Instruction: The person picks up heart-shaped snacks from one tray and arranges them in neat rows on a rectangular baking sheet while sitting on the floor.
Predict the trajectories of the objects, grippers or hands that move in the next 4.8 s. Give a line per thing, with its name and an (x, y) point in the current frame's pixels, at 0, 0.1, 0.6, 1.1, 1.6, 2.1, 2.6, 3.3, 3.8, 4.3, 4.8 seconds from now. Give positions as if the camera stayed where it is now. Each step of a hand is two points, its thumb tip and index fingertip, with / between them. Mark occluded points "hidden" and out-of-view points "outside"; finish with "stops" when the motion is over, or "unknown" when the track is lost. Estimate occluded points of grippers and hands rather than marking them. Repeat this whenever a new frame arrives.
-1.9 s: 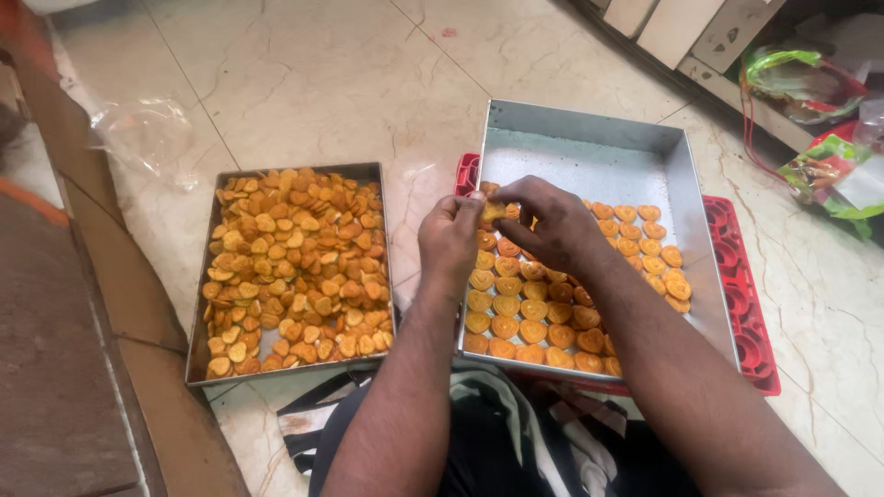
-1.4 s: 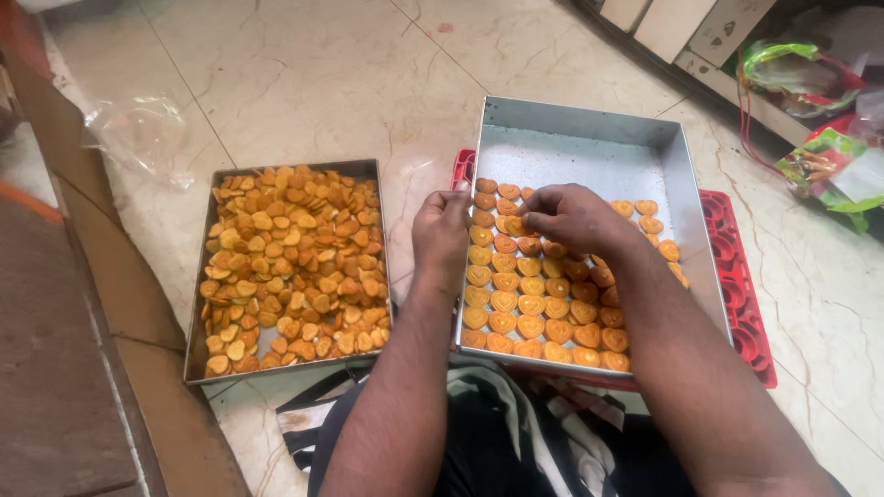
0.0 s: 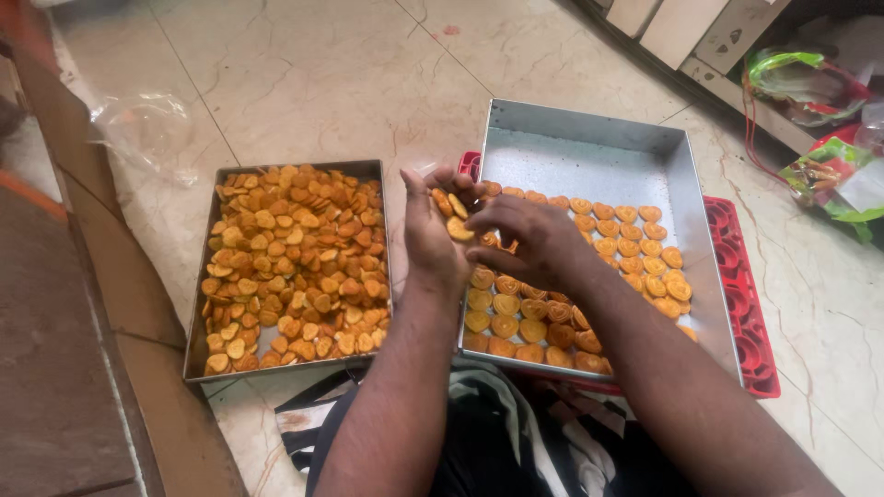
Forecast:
first handful of heart-shaped snacks: (447, 206) (454, 205) (462, 215) (458, 216) (461, 217) (461, 211) (480, 219) (465, 213) (454, 209) (452, 207) (515, 233)
heart-shaped orange snack: (460, 229) (463, 231) (498, 219) (550, 233) hidden hidden hidden hidden hidden hidden hidden
left hand: (399, 176)/(449, 177) (418, 170)/(466, 174) (438, 174)/(456, 184) (447, 176)/(455, 186) (455, 179)/(456, 186) (443, 171)/(458, 181) (452, 173)/(483, 180) (444, 169)/(464, 178) (441, 168)/(461, 179) (433, 167)/(465, 176) (485, 190)/(517, 181)
right hand: (477, 253)/(476, 223) (467, 259)/(463, 229) (502, 235)/(493, 216) (543, 236)/(541, 223) (540, 248)/(537, 244) (536, 250)/(535, 236) (479, 240)/(483, 207) (590, 220)/(585, 211) (565, 244)/(564, 237) (564, 252)/(563, 239) (514, 256)/(525, 232)

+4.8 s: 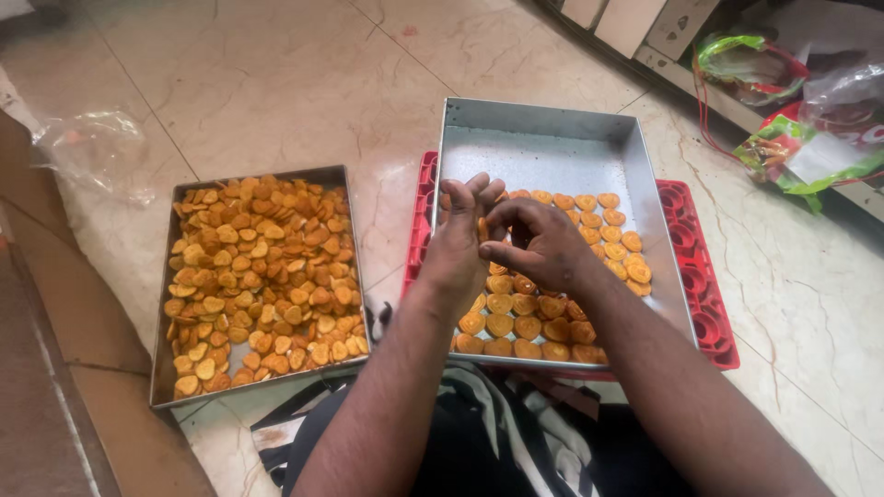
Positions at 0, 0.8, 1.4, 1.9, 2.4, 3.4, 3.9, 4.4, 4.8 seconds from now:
second handful of heart-shaped snacks: hidden hidden hidden hidden (297, 317) (366, 198) (439, 222) (507, 244) (504, 244)
heart-shaped orange snack: hidden hidden hidden hidden hidden (370, 161) (564, 231) (570, 219) (567, 246)
left hand: (447, 187)/(482, 176) (457, 182)/(463, 185) (456, 179)/(461, 183) (299, 290)/(244, 285) (316, 318)/(289, 327) (341, 151)/(350, 150) (541, 207)/(547, 220) (507, 200)/(520, 205) (512, 202)/(517, 205)
right hand: (484, 251)/(493, 226) (554, 235)/(556, 230) (550, 244)/(548, 235) (542, 236)/(548, 223) (537, 243)/(540, 229) (545, 269)/(546, 250) (565, 255)/(571, 224) (580, 222)/(588, 215) (575, 241)/(569, 233)

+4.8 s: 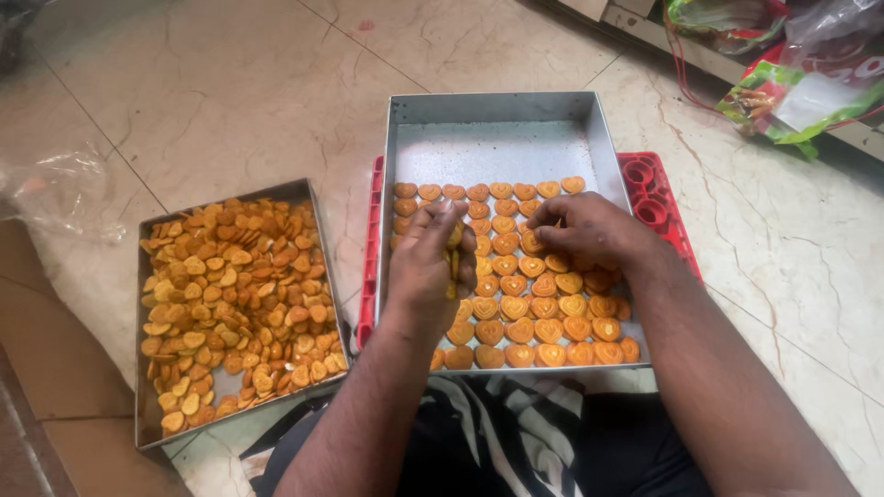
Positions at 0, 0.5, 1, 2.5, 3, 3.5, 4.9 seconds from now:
second handful of heart-shaped snacks: (453, 251) (453, 252) (460, 254) (478, 252) (466, 249) (469, 252) hidden
left hand: (453, 208)/(463, 209) (439, 206)/(461, 209) (424, 201)/(472, 216) (451, 201)/(492, 227) (444, 197)/(478, 211) (437, 199)/(477, 213) (503, 229)/(498, 237)
right hand: (538, 234)/(534, 226) (532, 242)/(529, 234) (528, 223)/(532, 209) (567, 233)/(561, 225) (566, 239)/(561, 231) (567, 236)/(563, 221) (586, 234)/(586, 224)

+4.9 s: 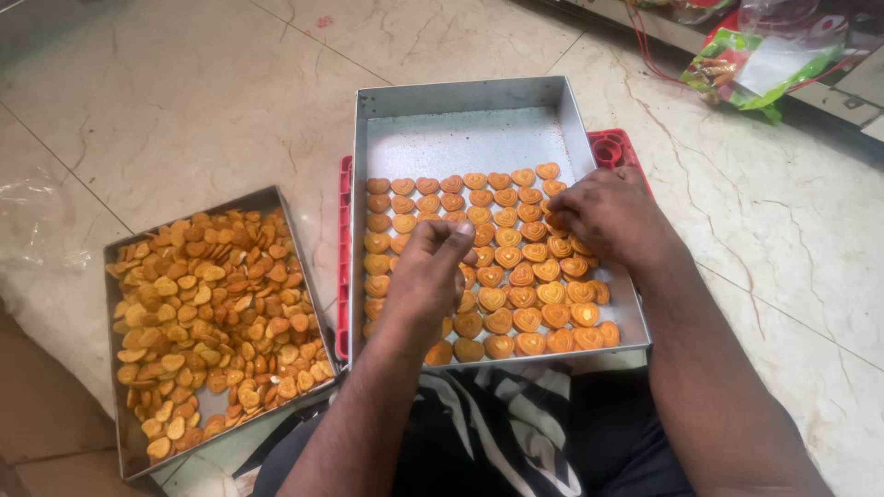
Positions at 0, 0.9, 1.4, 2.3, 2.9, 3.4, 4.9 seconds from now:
left hand: (466, 226)/(464, 234) (467, 224)/(465, 233) (470, 226)/(467, 235) (466, 228)/(465, 234) (468, 226)/(469, 236) (396, 209)/(443, 226) (450, 216)/(445, 232)
right hand: (554, 222)/(554, 212) (550, 232)/(547, 223) (541, 227)/(546, 217) (578, 208)/(572, 196) (553, 225)/(554, 216) (518, 256)/(523, 233) (581, 190)/(577, 184)

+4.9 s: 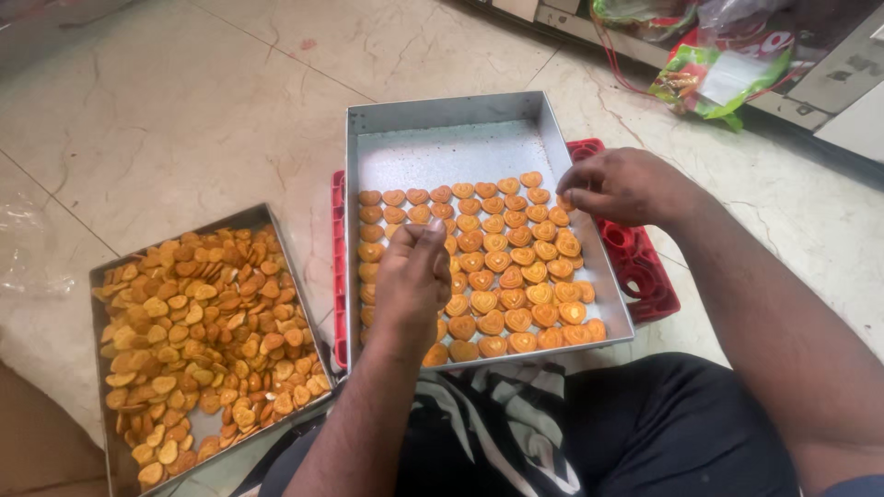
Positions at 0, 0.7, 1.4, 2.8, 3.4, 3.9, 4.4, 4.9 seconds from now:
third handful of heart-shaped snacks: hidden hidden hidden hidden hidden (183, 397) (168, 400) (288, 244)
left hand: (440, 223)/(436, 238) (443, 228)/(439, 241) (433, 224)/(428, 239) (224, 380)/(180, 401) (265, 387)/(228, 393) (203, 372)/(175, 391) (139, 386)/(144, 385) (296, 211)/(294, 214)
right hand: (564, 195)/(560, 190) (567, 215)/(567, 210) (571, 224)/(562, 216) (441, 385)/(443, 367) (450, 395)/(452, 380) (462, 396)/(461, 377) (460, 399)/(466, 379) (443, 357)/(452, 348)

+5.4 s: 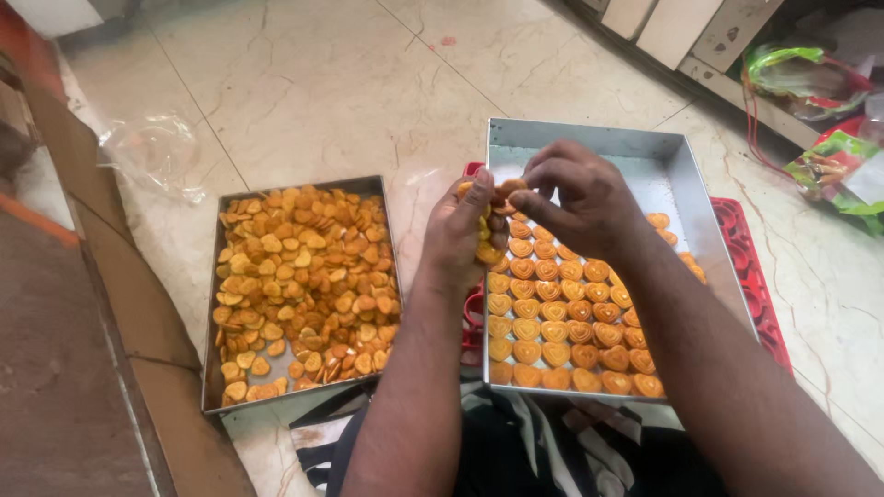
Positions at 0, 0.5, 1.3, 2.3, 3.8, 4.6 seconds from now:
third handful of heart-shaped snacks: (483, 235) (468, 216) (465, 215) (479, 223) (483, 203) (457, 223)
heart-shaped orange snack: (512, 188) (510, 219) (498, 239) hidden hidden hidden
left hand: (481, 177)/(496, 195) (430, 180)/(452, 190) (425, 179)/(451, 188) (459, 169)/(478, 185) (473, 166)/(491, 189) (426, 162)/(467, 195)
right hand: (517, 200)/(523, 184) (513, 216)/(517, 210) (503, 237)/(505, 230) (534, 214)/(535, 202) (526, 229)/(524, 216) (566, 184)/(555, 174)

